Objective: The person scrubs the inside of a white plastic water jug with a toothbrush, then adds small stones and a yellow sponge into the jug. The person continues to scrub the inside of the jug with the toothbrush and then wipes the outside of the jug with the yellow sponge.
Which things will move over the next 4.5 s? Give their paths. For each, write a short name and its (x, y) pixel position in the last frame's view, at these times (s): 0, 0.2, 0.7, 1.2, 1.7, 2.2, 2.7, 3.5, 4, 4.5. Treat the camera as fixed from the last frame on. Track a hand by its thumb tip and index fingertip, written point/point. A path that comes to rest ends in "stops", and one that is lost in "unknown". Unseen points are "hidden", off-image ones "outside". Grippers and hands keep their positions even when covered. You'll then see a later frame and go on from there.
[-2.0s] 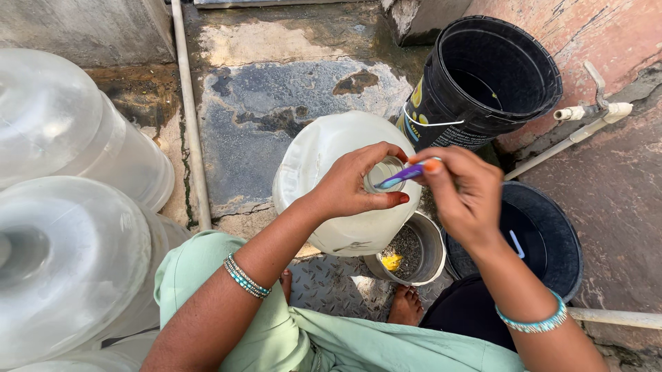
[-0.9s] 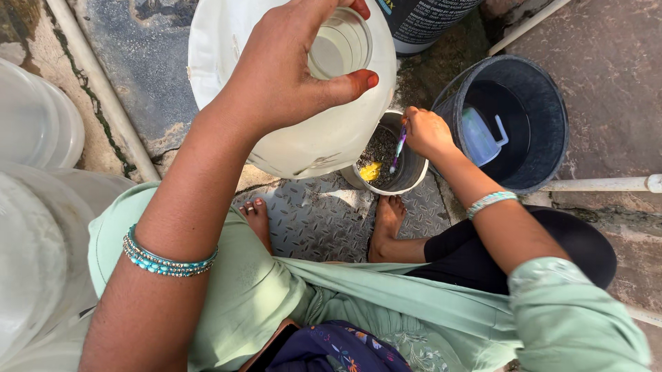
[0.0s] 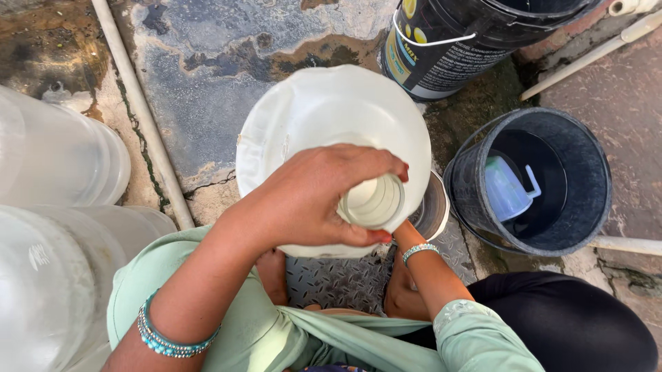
white plastic water jug: (333, 155) (327, 159) (333, 167) (336, 165) (324, 164) (306, 159) (301, 161) (295, 154) (281, 165) (275, 164)
handful of small stones: hidden hidden (409, 201) (446, 188) (487, 105) (461, 115) (453, 117) (522, 141) hidden hidden
yellow sponge: (384, 225) (384, 225) (384, 225) (384, 225) (384, 225) (384, 225) (384, 225) (384, 225) (384, 225) (372, 210)
left hand: (385, 241)/(402, 174) (388, 217)/(395, 154) (398, 192)/(393, 133) (405, 179)/(397, 120) (429, 184)/(420, 117) (421, 176)/(419, 110) (427, 176)/(418, 106) (402, 159)/(389, 99) (313, 134)/(299, 102) unknown
right hand: (359, 193)/(361, 187) (364, 188)/(363, 180) (417, 184)/(411, 186) (462, 169)/(458, 170) (533, 76)/(531, 69) (515, 80)/(487, 75) (500, 91)/(462, 88) (556, 104)/(523, 115) (380, 200)/(379, 192) (382, 207)/(382, 202)

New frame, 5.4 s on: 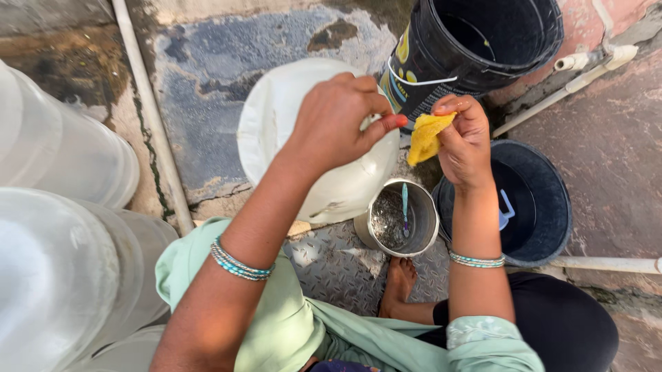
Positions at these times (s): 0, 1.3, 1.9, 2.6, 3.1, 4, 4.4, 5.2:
white plastic water jug: (319, 142) (326, 149) (322, 132) (319, 146) (317, 151) (335, 157) (329, 156) (334, 152)
yellow sponge: (427, 135) (403, 127) (414, 63) (404, 93) (403, 120) (425, 148) (409, 137) (453, 138)
left hand: (401, 124)/(382, 118) (387, 105)/(382, 100) (380, 96)/(373, 92) (382, 89)/(370, 90) (377, 105)/(366, 103) (391, 167)/(395, 140) (393, 166)/(386, 144) (391, 146)/(391, 130)
right hand: (439, 122)/(444, 114) (394, 220)/(398, 206) (369, 211)/(375, 212) (376, 121)/(399, 105) (416, 116)/(412, 101) (446, 102)/(430, 78) (458, 129)/(439, 93) (425, 114)/(432, 103)

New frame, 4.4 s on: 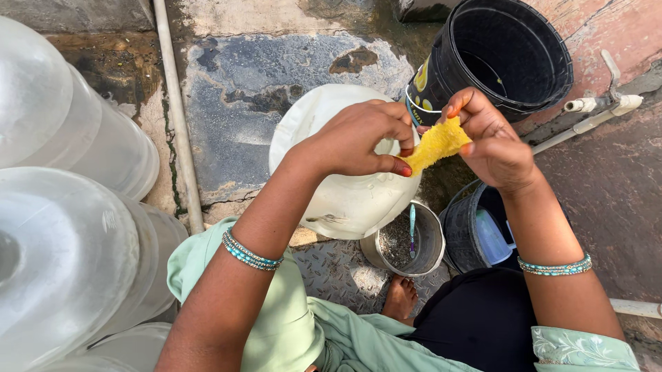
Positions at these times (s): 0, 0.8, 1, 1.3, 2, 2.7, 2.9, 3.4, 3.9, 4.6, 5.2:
white plastic water jug: (344, 162) (350, 160) (350, 160) (347, 157) (339, 154) (313, 140) (303, 136) (297, 132) (293, 130) (293, 124) (287, 125)
yellow sponge: (437, 145) (429, 144) (433, 154) (415, 160) (396, 136) (350, 120) (304, 155) (346, 165) (313, 184) (295, 164) (329, 175)
left hand: (405, 177)/(400, 156) (404, 158)/(405, 143) (404, 150)/(402, 141) (398, 153)/(398, 144) (387, 129)/(403, 100) (345, 90)/(330, 71) (322, 86)/(306, 72) (301, 71)/(285, 62) (299, 67)/(280, 58) (320, 78)/(297, 58) (299, 69)/(276, 49)
right hand: (470, 147)/(455, 112) (438, 131)/(446, 122) (450, 139)/(441, 131) (419, 166)/(418, 148) (394, 159)/(394, 148) (341, 155)/(351, 116) (284, 209)/(305, 152) (309, 211)/(347, 167) (276, 233)/(301, 183) (261, 219)/(270, 178) (288, 223)/(329, 177)

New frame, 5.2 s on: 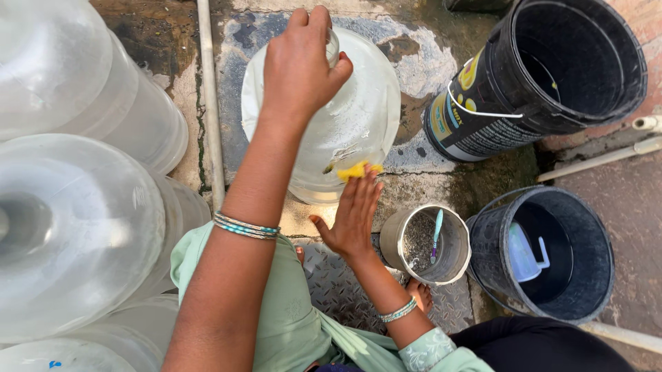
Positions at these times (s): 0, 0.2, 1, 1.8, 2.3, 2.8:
white plastic water jug: (323, 114) (324, 117) (328, 145) (336, 140) (327, 142) (309, 137)
yellow sponge: (359, 170) (386, 135) (384, 135) (348, 152) (379, 78) (380, 121)
left hand: (344, 54)/(322, 30) (336, 61)/(320, 38) (325, 76)/(313, 72) (342, 70)/(337, 66) (318, 56)/(318, 59) (290, 67)/(283, 60)
right hand: (310, 215)/(358, 173) (356, 184)/(390, 141) (373, 192)/(380, 126) (315, 210)/(335, 136) (420, 88)/(383, 73) (395, 169)/(383, 125)

